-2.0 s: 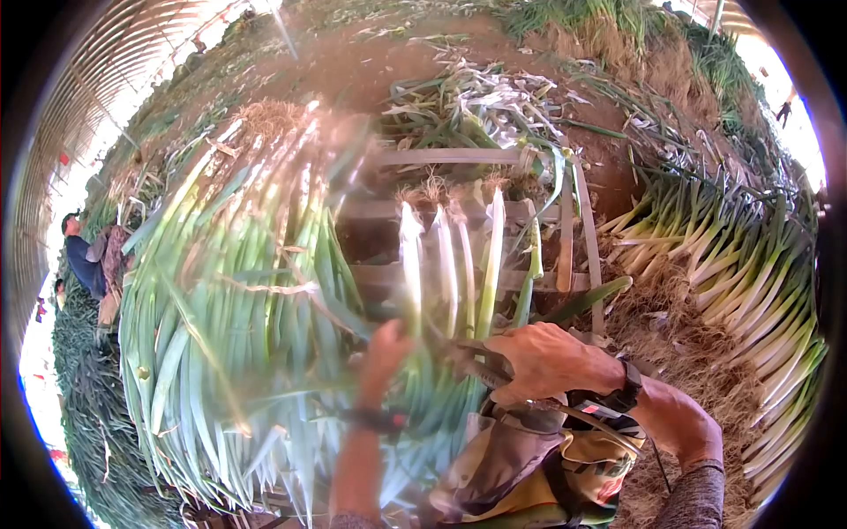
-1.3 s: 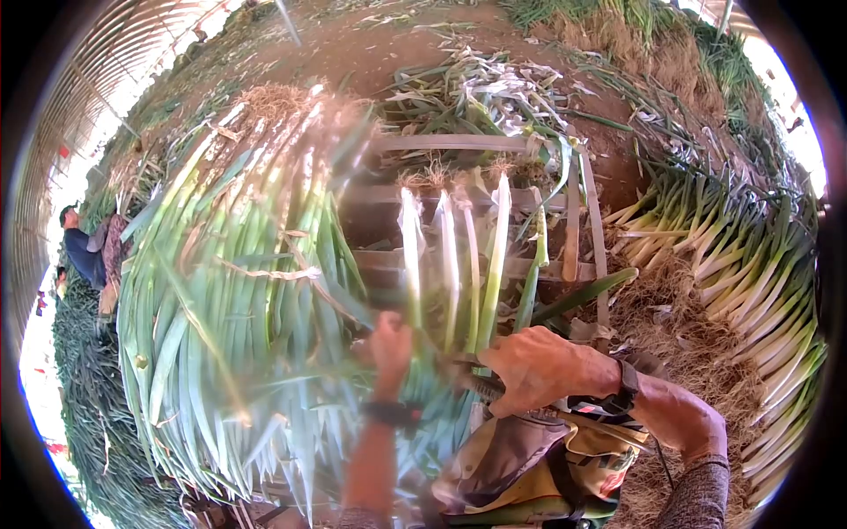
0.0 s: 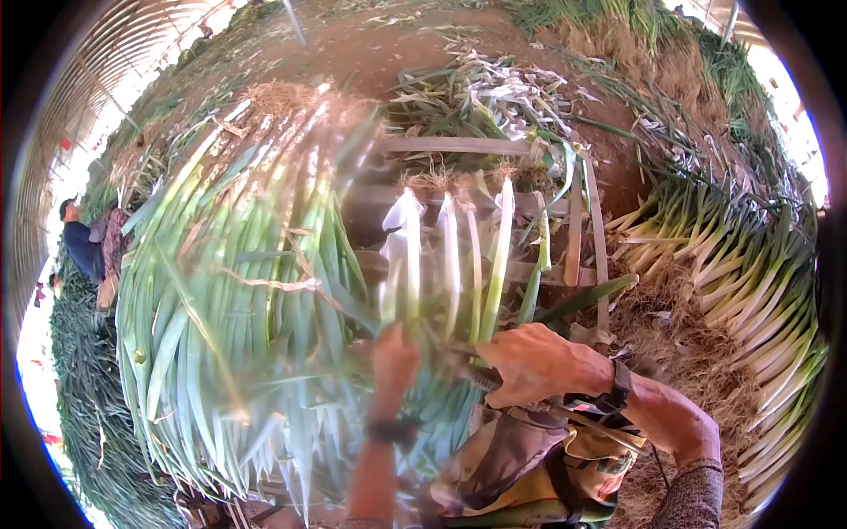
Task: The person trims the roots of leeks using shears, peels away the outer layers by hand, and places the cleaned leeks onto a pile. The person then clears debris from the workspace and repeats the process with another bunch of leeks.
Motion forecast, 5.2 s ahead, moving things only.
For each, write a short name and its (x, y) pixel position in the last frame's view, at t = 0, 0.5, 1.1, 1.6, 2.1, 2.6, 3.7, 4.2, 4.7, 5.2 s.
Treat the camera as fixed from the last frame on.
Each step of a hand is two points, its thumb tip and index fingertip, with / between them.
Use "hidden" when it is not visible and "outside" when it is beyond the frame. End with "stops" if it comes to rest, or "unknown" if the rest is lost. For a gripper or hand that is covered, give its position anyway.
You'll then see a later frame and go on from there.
metal shears: (474, 366) (464, 305) (477, 319) (521, 285) (518, 303) hidden hidden hidden hidden hidden
small bunch of white-stalked leeks: (447, 317) (447, 305) (440, 308) (455, 307) (462, 352) (478, 274) (487, 263) (496, 261) (453, 273) (481, 311)
left hand: (415, 337)/(404, 325) (424, 307)/(406, 291) (423, 303)/(417, 308) (433, 300)/(426, 294) (457, 295)/(441, 283) (485, 291)/(477, 280) (474, 277)/(472, 279) (508, 301)/(503, 286) (473, 304)/(440, 282) (468, 356)/(439, 330)
right hand: (497, 391)/(497, 365) (488, 338)/(483, 311) (498, 352)/(480, 321) (531, 320)/(545, 286) (525, 319)/(542, 305) (494, 275)/(507, 267) (496, 263)/(496, 269) (504, 273)/(491, 267) (500, 288)/(508, 268) (558, 131)/(547, 126)

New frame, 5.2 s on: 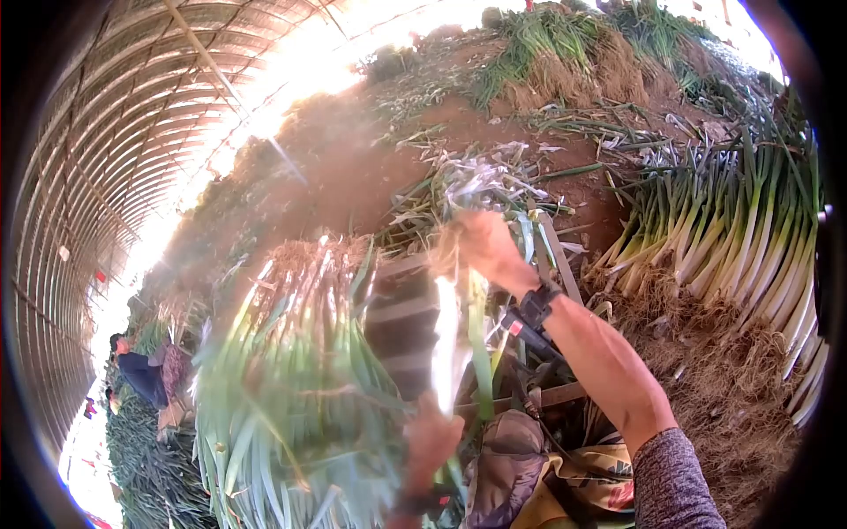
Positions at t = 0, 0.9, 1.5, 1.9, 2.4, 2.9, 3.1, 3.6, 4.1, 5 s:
small bunch of white-stalked leeks: (446, 377) (404, 401) (406, 416) (421, 414) (377, 422) (391, 421) (389, 421) (358, 434) (383, 428) (340, 443)
handful of peeled leek skins: hidden hidden (434, 392) (439, 384) (468, 354) (453, 352) (458, 339) (454, 334) (424, 439) (462, 376)
left hand: (455, 413)/(429, 398) (427, 433)/(404, 413) (431, 448)/(405, 437) (438, 445)/(412, 431) (398, 449)/(391, 436) (415, 451)/(406, 433) (412, 454)/(403, 436) (380, 460)/(374, 436) (387, 457)/(387, 419) (356, 464)/(350, 450)
right hand: (462, 234)/(452, 236) (442, 346)/(430, 340) (454, 369)/(434, 369) (455, 376)/(451, 361) (464, 334)/(456, 330) (438, 316)/(423, 313) (447, 282)/(436, 278) (471, 315)/(463, 308) (436, 411)/(426, 405) (452, 322)/(457, 320)

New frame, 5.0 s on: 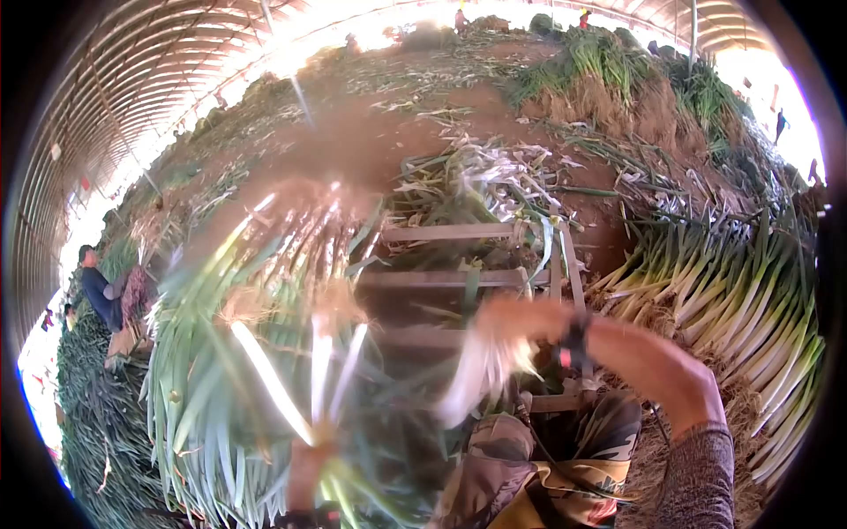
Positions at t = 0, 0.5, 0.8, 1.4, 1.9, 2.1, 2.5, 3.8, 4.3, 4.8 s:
small bunch of white-stalked leeks: (318, 417) (334, 410) (367, 398) (372, 387) (471, 365) (576, 355) (659, 360) hidden hidden hidden
handful of peeled leek skins: (483, 368) (477, 34) (477, 34) hidden hidden hidden hidden hidden hidden hidden
left hand: (334, 443)/(327, 425) (357, 436)/(349, 418) (386, 420)/(380, 400) (385, 392)/(376, 366) (434, 379)/(443, 351) (500, 430)/(493, 389) (480, 434)/(473, 395) unknown
right hand: (477, 308)/(478, 306) (479, 301)/(478, 283) (463, 356)/(470, 344) (451, 458)/(443, 448) (458, 384)/(423, 378) (496, 378)/(482, 365) (564, 373)/(571, 370) unknown

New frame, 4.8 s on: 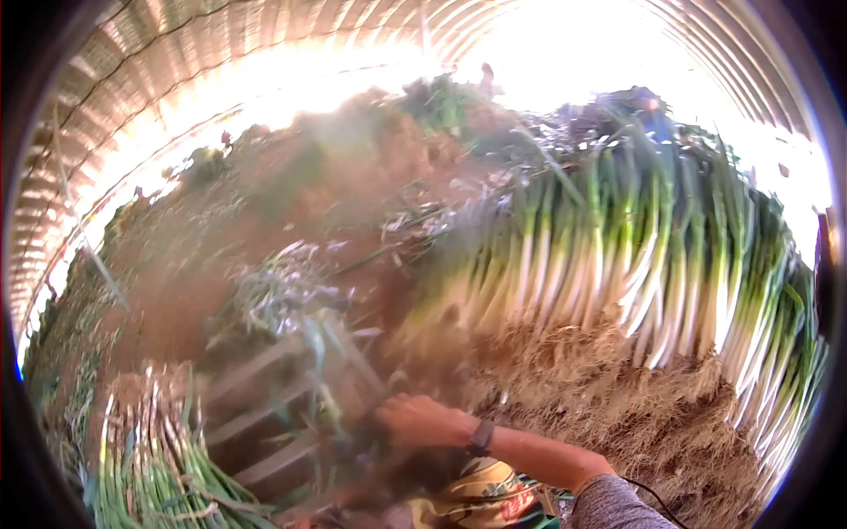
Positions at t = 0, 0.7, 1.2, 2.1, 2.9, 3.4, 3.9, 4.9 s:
left hand: (326, 522)/(320, 512) outside outside outside outside outside (119, 503)/(99, 492) (127, 501)/(99, 483)
right hand: (396, 432)/(393, 416) (357, 465)/(341, 443) (355, 474)/(349, 444) (360, 475)/(345, 440) (356, 477)/(341, 442) (350, 479)/(348, 451) (347, 485)/(344, 451) (339, 483)/(341, 452)

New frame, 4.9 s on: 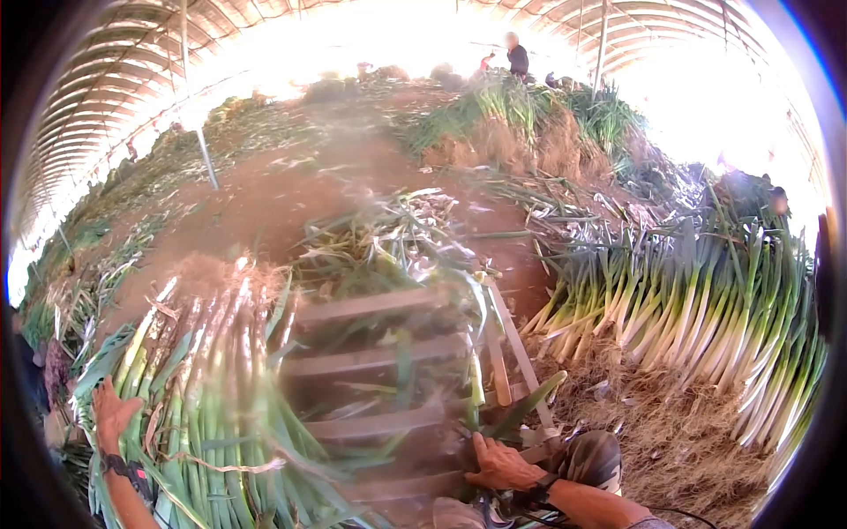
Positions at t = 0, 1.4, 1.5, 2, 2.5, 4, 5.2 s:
metal shears: (467, 447) (453, 453) (455, 455) (470, 441) (504, 419) (517, 405) (486, 477)
bunch of unpeeled leafy leeks: (143, 377) (178, 412) (191, 416) (281, 428) (327, 442) (319, 444) (357, 449)
left hand: (139, 417)/(105, 379) (181, 433)/(149, 411) (191, 434)/(156, 411) (284, 443)/(249, 423) (336, 437)/(295, 425) (278, 448)/(270, 455) (332, 456)/(314, 449)
right hand: (466, 477)/(479, 441) (456, 483)/(474, 449) (458, 483)/(474, 440) (476, 475)/(480, 433) (522, 466)/(514, 413) (544, 443)/(521, 404) (501, 503)/(488, 460)

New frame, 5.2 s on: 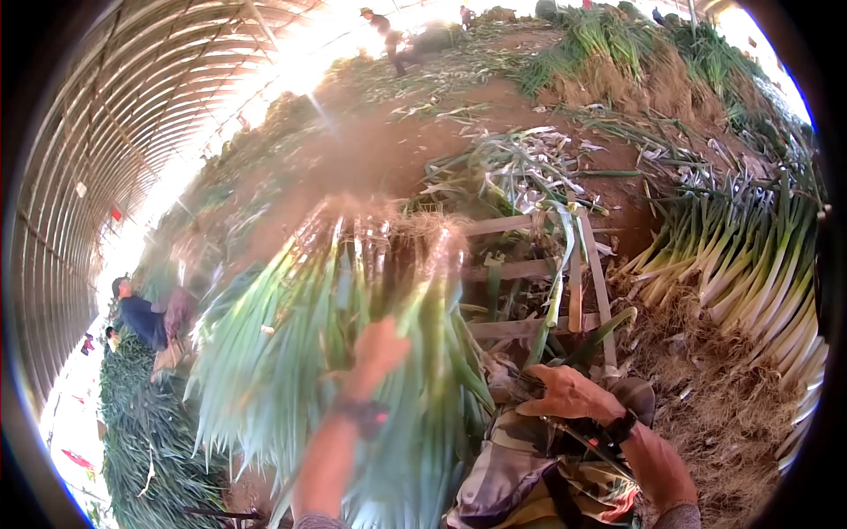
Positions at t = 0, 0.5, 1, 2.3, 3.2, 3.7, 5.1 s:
metal shears: (519, 384) (479, 381) (459, 400) (461, 396) (461, 323) (461, 299) (454, 366)
left hand: (402, 341)/(391, 336) (413, 346)/(401, 338) (418, 345)/(402, 341) (419, 349)/(403, 342) (417, 348)/(405, 341) (414, 346)/(399, 341) (421, 337)/(401, 329)
right hand: (522, 411)/(528, 370) (487, 421)/(495, 392) (462, 438)/(476, 404) (462, 432)/(477, 406) (465, 350)/(482, 331) (467, 324)/(481, 311) (463, 399)/(479, 376)

